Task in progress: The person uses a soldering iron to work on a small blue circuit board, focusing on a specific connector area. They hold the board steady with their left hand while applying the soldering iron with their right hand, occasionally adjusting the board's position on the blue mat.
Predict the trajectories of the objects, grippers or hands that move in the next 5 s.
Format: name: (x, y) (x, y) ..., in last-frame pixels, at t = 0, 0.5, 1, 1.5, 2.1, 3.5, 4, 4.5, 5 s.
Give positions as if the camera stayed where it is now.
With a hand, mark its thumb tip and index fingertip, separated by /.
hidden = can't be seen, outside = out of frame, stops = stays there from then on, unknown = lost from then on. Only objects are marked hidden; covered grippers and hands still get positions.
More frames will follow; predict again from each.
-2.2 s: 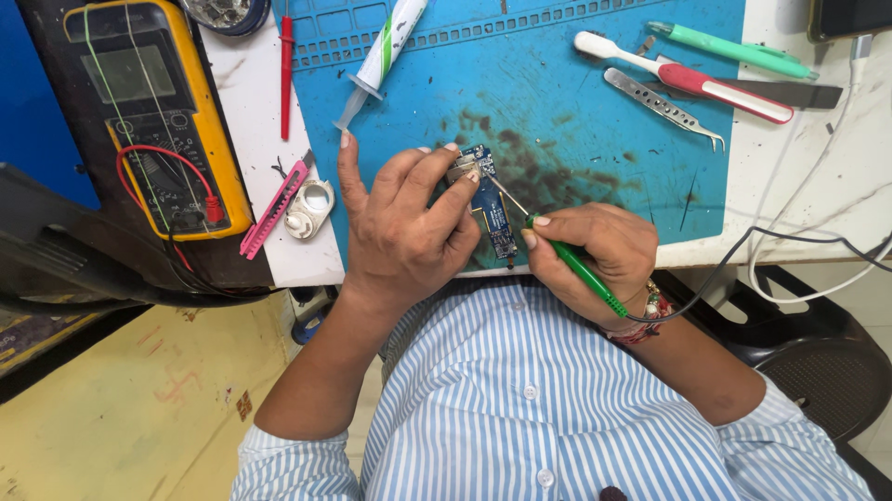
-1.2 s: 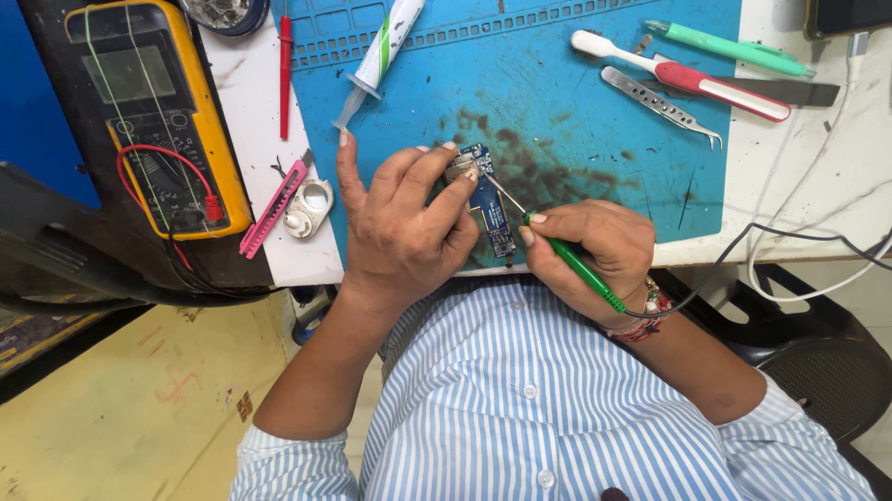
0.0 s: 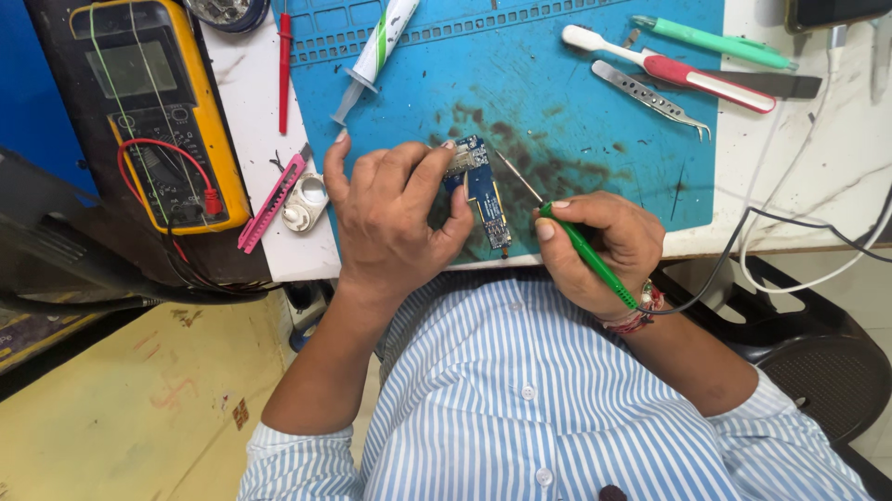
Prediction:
small blue circuit board: (482, 188) (480, 185) (474, 175) (472, 164) stops
green soldering iron: (571, 234) (599, 223) (598, 223) (581, 250) stops
left hand: (460, 189)/(448, 145) (485, 209)/(467, 152) (473, 213)/(475, 165) (481, 208)/(474, 176) (479, 205)/(475, 183) stops
right hand: (547, 220)/(559, 207) (592, 220)/(608, 201) (591, 220)/(604, 202) (557, 230)/(573, 226) (551, 227)/(563, 225) stops

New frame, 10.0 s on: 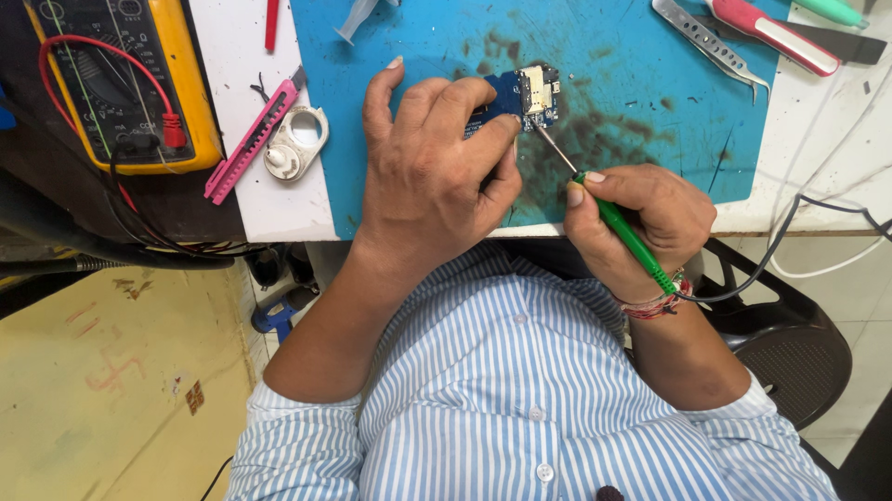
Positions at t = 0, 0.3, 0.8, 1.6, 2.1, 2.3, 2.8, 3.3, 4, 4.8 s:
right hand: (577, 184)/(595, 180) (580, 185)/(599, 182) (577, 183)/(599, 180) (578, 185)/(599, 182) (580, 185)/(599, 182) (583, 185)/(603, 182) (581, 186)/(602, 182) (582, 184)/(603, 181) (589, 187)/(609, 185) (595, 178)/(615, 179)

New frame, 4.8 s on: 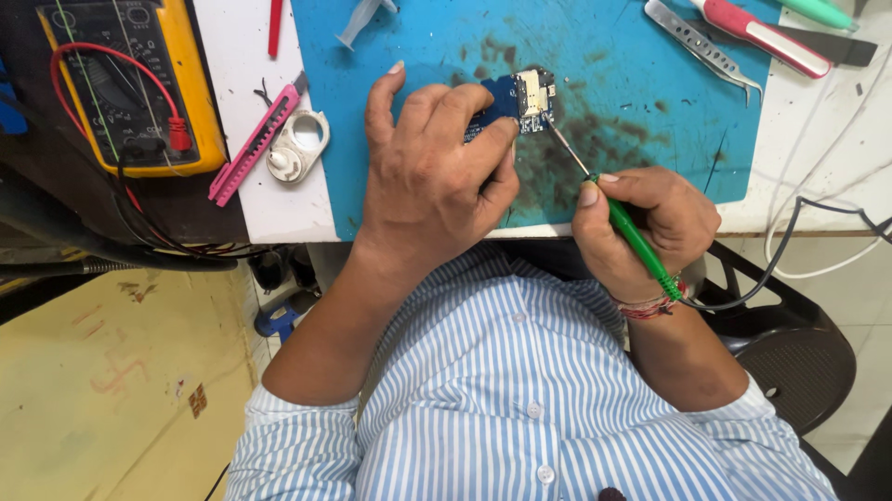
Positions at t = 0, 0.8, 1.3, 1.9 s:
green soldering iron: (615, 212) (606, 213) (607, 212) (594, 213)
right hand: (593, 182)/(612, 183) (581, 186)/(600, 185) (581, 188)/(597, 184) (566, 192)/(586, 187)

